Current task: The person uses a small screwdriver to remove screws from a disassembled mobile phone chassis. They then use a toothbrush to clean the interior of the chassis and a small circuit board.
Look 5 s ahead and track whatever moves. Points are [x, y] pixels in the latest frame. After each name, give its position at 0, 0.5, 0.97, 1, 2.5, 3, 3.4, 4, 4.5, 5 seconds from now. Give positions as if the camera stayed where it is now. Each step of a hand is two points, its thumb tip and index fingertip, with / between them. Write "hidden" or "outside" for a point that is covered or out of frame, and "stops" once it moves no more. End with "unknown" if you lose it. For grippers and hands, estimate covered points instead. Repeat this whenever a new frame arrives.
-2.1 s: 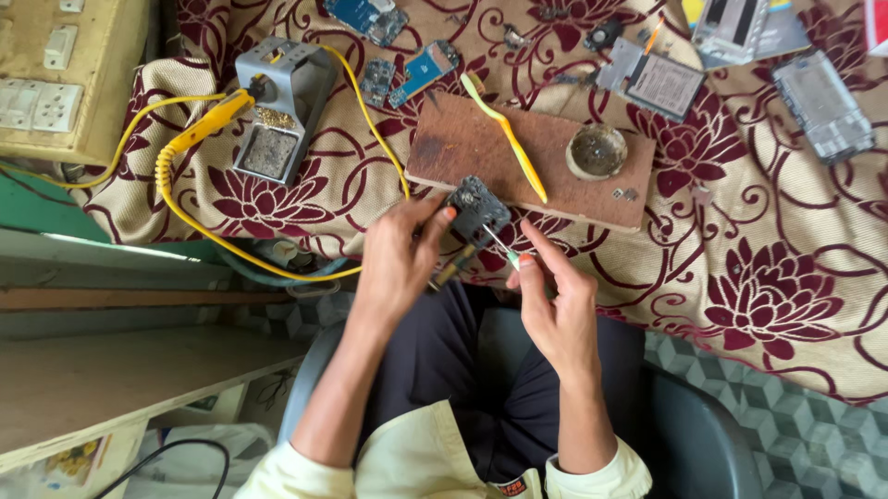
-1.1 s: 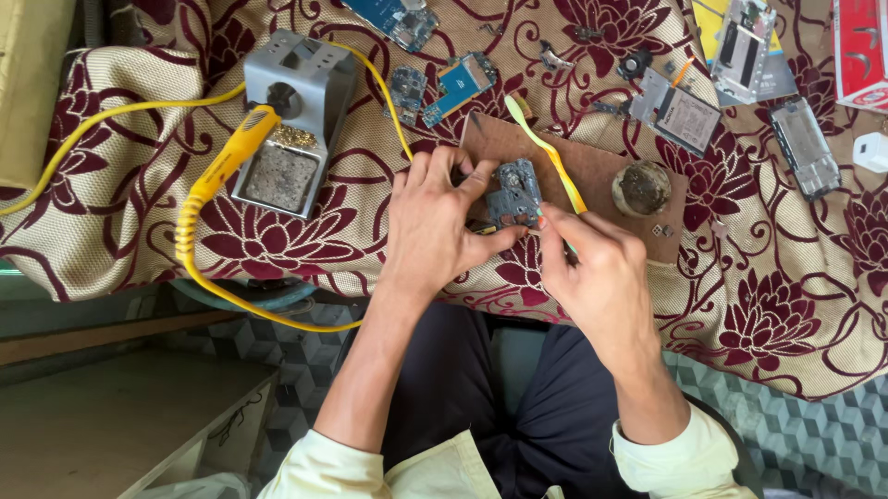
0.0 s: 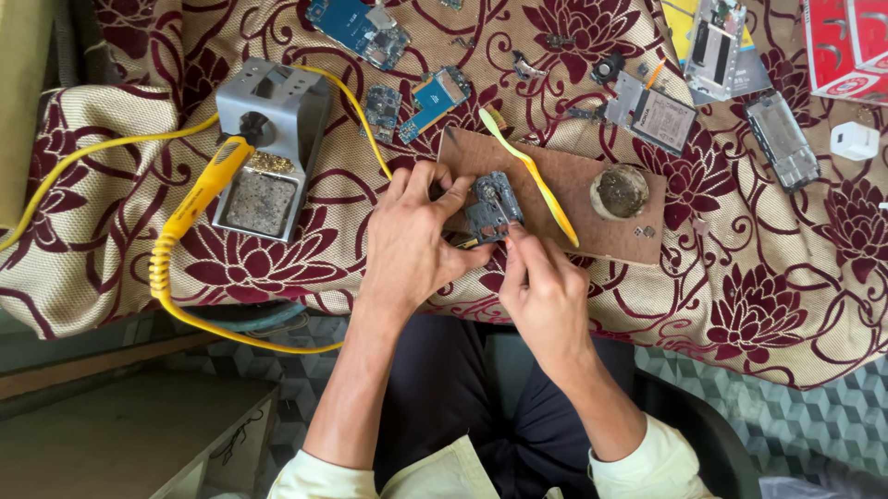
green-handled screwdriver: [511, 229] [509, 240] [511, 241] [511, 241] [519, 255] [540, 278] [533, 288] [549, 307] [563, 351] [607, 387]
dark open phone chassis: [479, 215] [479, 213] [479, 216] [480, 216] [479, 236] [469, 235] [456, 238] [456, 228] stops
tiny rectangular metal phone component: hidden hidden hidden hidden hidden hidden [527, 260] [538, 283] [536, 334] [563, 369]
left hand: [481, 251]/[467, 181] [486, 252]/[466, 180] [487, 252]/[467, 181] [487, 251]/[468, 180] [505, 233]/[481, 193] [524, 258]/[511, 230] [533, 267]/[530, 235] [535, 290]/[544, 266] [543, 346]/[534, 328] [569, 379]/[563, 358]
right hand: [514, 246]/[513, 229] [504, 247]/[514, 234] [511, 252]/[516, 243] [511, 252]/[516, 244] [516, 270]/[529, 268] [551, 295]/[550, 279] [542, 303]/[544, 287] [573, 291]/[541, 292] [581, 362]/[568, 347] [615, 397]/[616, 382]

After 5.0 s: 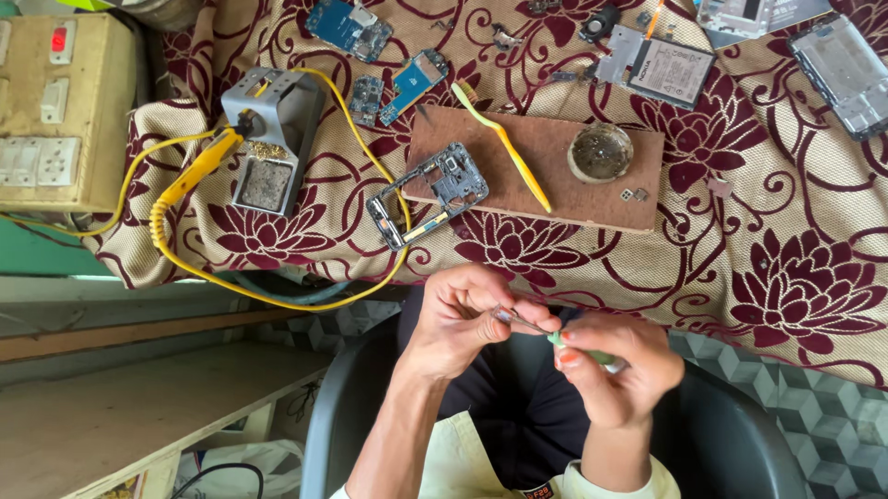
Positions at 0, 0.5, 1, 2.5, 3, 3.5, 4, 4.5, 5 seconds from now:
green-handled screwdriver: [561, 340] [559, 351] [542, 350] [610, 349] [615, 267] [662, 102] [699, 76] [681, 112] [675, 97]
tiny rectangular metal phone component: [501, 315] [507, 317] [504, 324] [531, 314] [549, 272] [584, 123] [616, 109] [627, 98] [614, 117]
left hand: [503, 323]/[505, 305] [502, 327]/[511, 306] [510, 332]/[498, 315] [530, 317]/[526, 301] [541, 265]/[541, 254] [589, 124]/[582, 113] [617, 108]/[616, 98] [619, 112]/[613, 95] [602, 141]/[595, 128]
right hand: [567, 349]/[573, 336] [577, 360]/[580, 350] [554, 353]/[561, 351] [629, 355]/[607, 331] [576, 268]/[569, 258] [621, 119]/[613, 115] [660, 100]/[645, 98] [653, 108]/[650, 83] [630, 97]/[638, 120]

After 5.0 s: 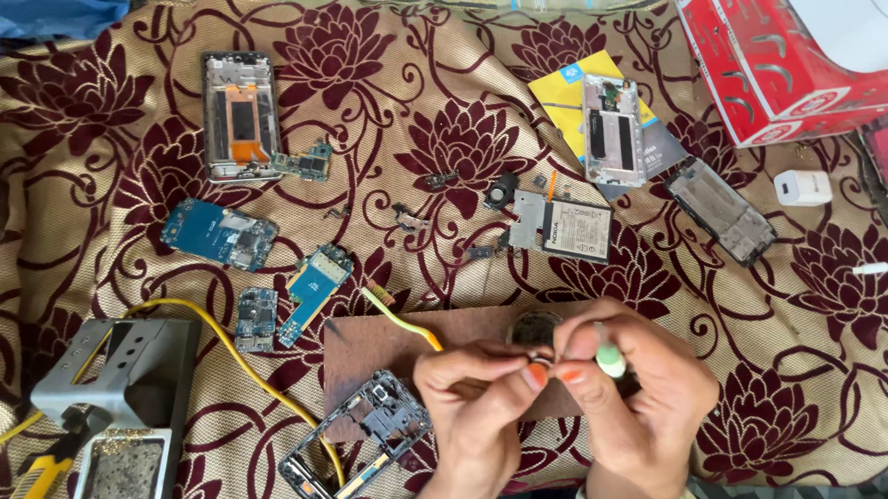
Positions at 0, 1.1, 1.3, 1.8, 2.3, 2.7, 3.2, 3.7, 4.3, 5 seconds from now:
green-handled screwdriver: [609, 356] [685, 286] [684, 281] [560, 337] [576, 342] [581, 356] [607, 390] [584, 390] [561, 402] [522, 382]
tiny rectangular metal phone component: [541, 360] [460, 372] [474, 367] [494, 321] [535, 345] [539, 363] [502, 352] [505, 364] [481, 373] [462, 351]
left hand: [530, 376]/[520, 365] [454, 380]/[447, 363] [453, 377]/[452, 359] [473, 327]/[471, 290] [515, 356]/[510, 324] [545, 369]/[559, 349] [491, 352]/[509, 329] [498, 360]/[508, 344] [477, 373]/[476, 358] [449, 356]/[452, 330]
right hand: [565, 365]/[570, 368] [662, 294]/[661, 273] [681, 297]/[668, 275] [568, 347]/[569, 318] [562, 349]/[569, 335] [561, 367]/[568, 363] [611, 407]/[613, 359] [599, 415]/[596, 368] [584, 453]/[566, 395] [538, 405]/[534, 359]

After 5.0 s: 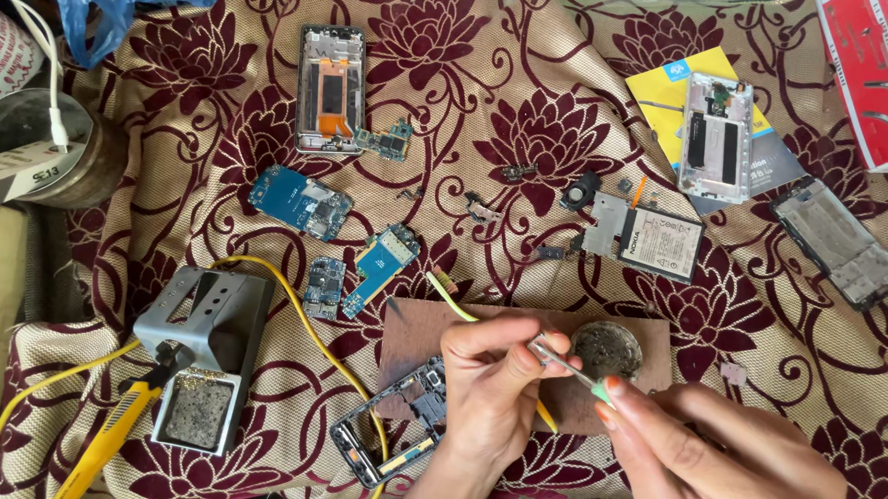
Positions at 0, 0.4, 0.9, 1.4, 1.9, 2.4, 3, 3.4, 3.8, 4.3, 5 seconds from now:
green-handled screwdriver: [602, 392] [616, 401] [616, 393] [576, 375] [575, 353] [588, 372] [674, 379] [589, 382] [595, 379] [637, 410] [601, 381]
tiny rectangular metal phone component: [541, 349] [558, 353] [554, 344] [518, 335] [524, 318] [529, 335] [515, 333] [522, 341] [524, 340] [497, 324] [531, 341]
left hand: [527, 352]/[533, 327] [542, 352]/[553, 334] [537, 346]/[548, 325] [512, 346]/[500, 314] [522, 327]/[519, 292] [523, 345]/[519, 311] [502, 344]/[497, 317] [515, 350]/[511, 323] [519, 346]/[514, 323] [488, 329]/[483, 304] [518, 345]/[530, 317]
right hand: [614, 419]/[621, 372] [633, 449]/[633, 389] [628, 434]/[631, 375] [589, 398]/[594, 365] [595, 389]/[588, 355] [598, 387]/[604, 357] [661, 390]/[676, 363] [599, 405]/[610, 377] [608, 397]/[618, 361] [639, 411]/[634, 368] [613, 408]/[627, 376]

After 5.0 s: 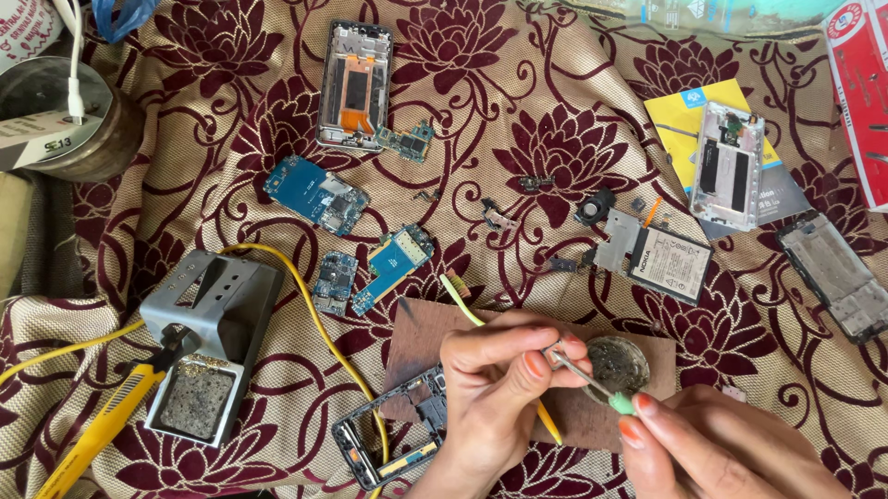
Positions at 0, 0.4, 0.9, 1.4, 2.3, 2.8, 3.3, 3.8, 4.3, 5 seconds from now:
green-handled screwdriver: [620, 402] [596, 402] [607, 385] [594, 391] [585, 394] [606, 418] [600, 405] [602, 405] [592, 390] [643, 398]
tiny rectangular metal phone component: [554, 356] [536, 352] [539, 338] [540, 336] [522, 333] [521, 343] [532, 342] [532, 339] [539, 350] [583, 343]
left hand: [540, 359]/[554, 332] [529, 366]/[528, 338] [526, 347]/[526, 320] [525, 350]/[533, 316] [522, 341]/[529, 313] [507, 348]/[517, 319] [515, 345]/[531, 317] [517, 342]/[532, 313] [524, 357]/[534, 329] [570, 349]/[565, 325]
right hand: [631, 430]/[650, 398] [605, 424]/[627, 405] [604, 402]/[631, 369] [607, 412]/[620, 379] [598, 416]/[612, 391] [615, 433]/[633, 416] [614, 421]/[632, 410] [615, 417]/[633, 409] [599, 403]/[616, 371] [626, 396]/[659, 368]

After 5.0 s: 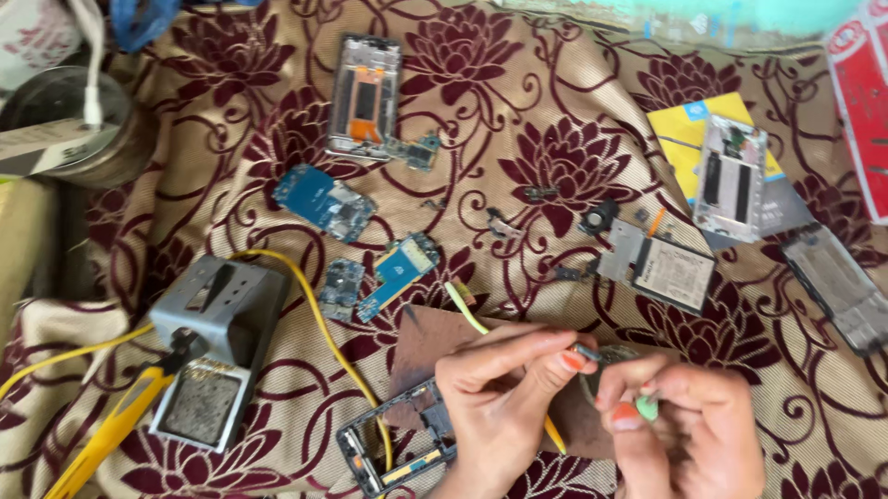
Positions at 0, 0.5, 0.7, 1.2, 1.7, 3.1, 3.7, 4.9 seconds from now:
green-handled screwdriver: [647, 406] [656, 397] [660, 393] [658, 397] [659, 385] outside [531, 396] [484, 419]
dark open phone chassis: [404, 434] [404, 434] [404, 434] [404, 434] [404, 434] [404, 434] [423, 448] [436, 432]
tiny rectangular metal phone component: [587, 352] [619, 373] [625, 377] [612, 393] [620, 383] hidden [502, 390] [473, 364]
left hand: [574, 358]/[570, 334] [607, 383]/[602, 353] [615, 381]/[606, 352] [604, 373]/[598, 376] [615, 388]/[599, 367] [358, 424]/[355, 412] [327, 405]/[344, 394] [407, 424]/[412, 383]
right hand: [630, 405]/[662, 377] [628, 386]/[639, 367] [634, 383]/[643, 365] [624, 394]/[626, 372] [636, 383]/[642, 364] outside [512, 400]/[507, 347] [499, 437]/[488, 406]

